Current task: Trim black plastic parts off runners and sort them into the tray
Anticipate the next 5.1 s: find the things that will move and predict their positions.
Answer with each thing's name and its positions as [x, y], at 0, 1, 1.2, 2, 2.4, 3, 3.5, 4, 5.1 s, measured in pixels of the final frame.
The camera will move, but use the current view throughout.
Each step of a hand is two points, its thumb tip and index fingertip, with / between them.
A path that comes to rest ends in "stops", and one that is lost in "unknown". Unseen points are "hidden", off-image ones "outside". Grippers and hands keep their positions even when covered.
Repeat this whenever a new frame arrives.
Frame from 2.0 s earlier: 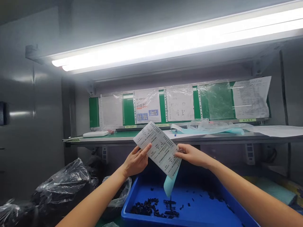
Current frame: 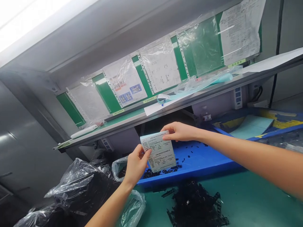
white printed label strip with blue backing: [159, 151] [163, 158] [166, 150] [159, 138] [154, 137] [119, 114] [130, 115] [134, 117] [134, 117]
left hand: [151, 150]/[150, 150] [155, 137]/[153, 142] [139, 134]/[138, 139] [147, 152]/[147, 158] [142, 153]/[141, 160] [112, 151]/[112, 151] [117, 164]/[118, 163] [148, 161]/[148, 160] [164, 154]/[165, 154]
right hand: [162, 139]/[160, 137] [158, 136]/[168, 142] [163, 129]/[165, 133] [165, 111]/[164, 114] [157, 112]/[160, 116] [139, 100]/[137, 104] [137, 110]/[141, 110] [164, 117]/[165, 120] [176, 167]/[172, 166]

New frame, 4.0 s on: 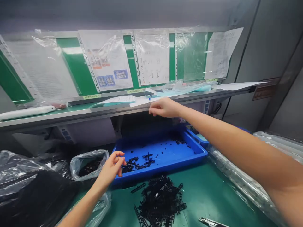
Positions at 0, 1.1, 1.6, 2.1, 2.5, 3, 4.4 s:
left hand: [124, 156]/[123, 156] [140, 150]/[141, 149] [143, 165]/[144, 164] [140, 160]/[144, 158] [140, 156]/[141, 157] [140, 158]/[138, 158] [144, 164]/[144, 163]
right hand: [150, 110]/[151, 113] [150, 162]/[146, 162] [152, 160]/[150, 160] [149, 159]/[147, 159] [149, 164]/[146, 165] [144, 158]/[147, 157] [157, 158]/[157, 161]

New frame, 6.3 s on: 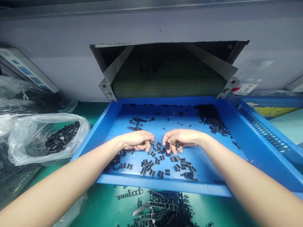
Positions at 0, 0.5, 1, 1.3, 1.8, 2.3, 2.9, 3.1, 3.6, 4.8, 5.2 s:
handful of small black plastic clips: hidden hidden hidden hidden hidden hidden hidden hidden hidden [177, 154] [175, 148]
left hand: [155, 138]/[152, 143] [159, 132]/[149, 145] [153, 145]/[151, 141] [150, 140]/[148, 143] [145, 133]/[140, 135] [139, 137]/[139, 138] [146, 141]/[144, 138] [146, 139]/[145, 140] [155, 132]/[153, 138] [171, 156]/[173, 153] [171, 153]/[174, 151]
right hand: [173, 145]/[165, 145] [172, 143]/[165, 145] [156, 150]/[157, 146] [160, 144]/[165, 145] [179, 116]/[182, 117] [158, 143]/[158, 138] [174, 117]/[171, 124] [166, 145]/[168, 141] [167, 132]/[176, 134] [179, 162]/[178, 155] [179, 156]/[177, 151]

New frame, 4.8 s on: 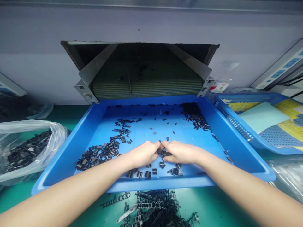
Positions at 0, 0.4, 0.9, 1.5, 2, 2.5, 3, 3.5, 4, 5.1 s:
handful of small black plastic clips: [162, 153] [160, 147] [159, 145] [154, 143] outside hidden hidden hidden hidden hidden
left hand: [156, 155]/[159, 152] [156, 152]/[159, 149] [155, 152]/[161, 145] [148, 150]/[155, 143] outside outside [138, 160]/[141, 153] [166, 137]/[163, 135] [159, 121]/[157, 120] [150, 121]/[146, 118]
right hand: [164, 160]/[163, 153] [164, 154]/[162, 149] [170, 152]/[160, 145] [170, 149]/[156, 141] outside [35, 146]/[25, 153] [156, 151]/[156, 149] [166, 141]/[166, 140] [164, 137]/[164, 138] [172, 132]/[175, 134]

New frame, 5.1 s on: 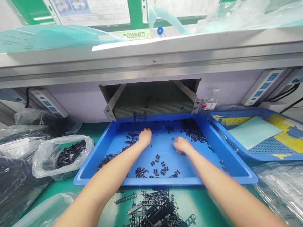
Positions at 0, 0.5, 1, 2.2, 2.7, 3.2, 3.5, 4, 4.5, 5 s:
left hand: [154, 135]/[151, 132] [154, 126]/[155, 128] [157, 135]/[156, 138] unknown
right hand: [172, 143]/[175, 145] [157, 151]/[154, 149] [178, 129]/[177, 126] unknown

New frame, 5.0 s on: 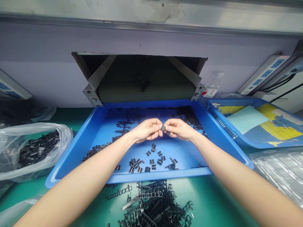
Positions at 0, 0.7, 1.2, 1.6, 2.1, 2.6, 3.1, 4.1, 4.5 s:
small black plastic clip: [163, 128] [164, 127] [171, 122] hidden hidden hidden hidden hidden hidden
left hand: [166, 127]/[161, 129] [165, 125]/[162, 129] [155, 154]/[153, 144] [154, 151]/[155, 150] [153, 144]/[144, 146] [156, 158]/[163, 165] [149, 137]/[146, 140] [158, 142]/[152, 143] [162, 146]/[158, 140]
right hand: [164, 128]/[164, 129] [165, 128]/[165, 129] [170, 119]/[173, 123] [161, 153]/[163, 147] [163, 152]/[159, 149] [170, 123]/[168, 125] [173, 156]/[180, 153] [158, 149]/[159, 140] [161, 145]/[161, 138]

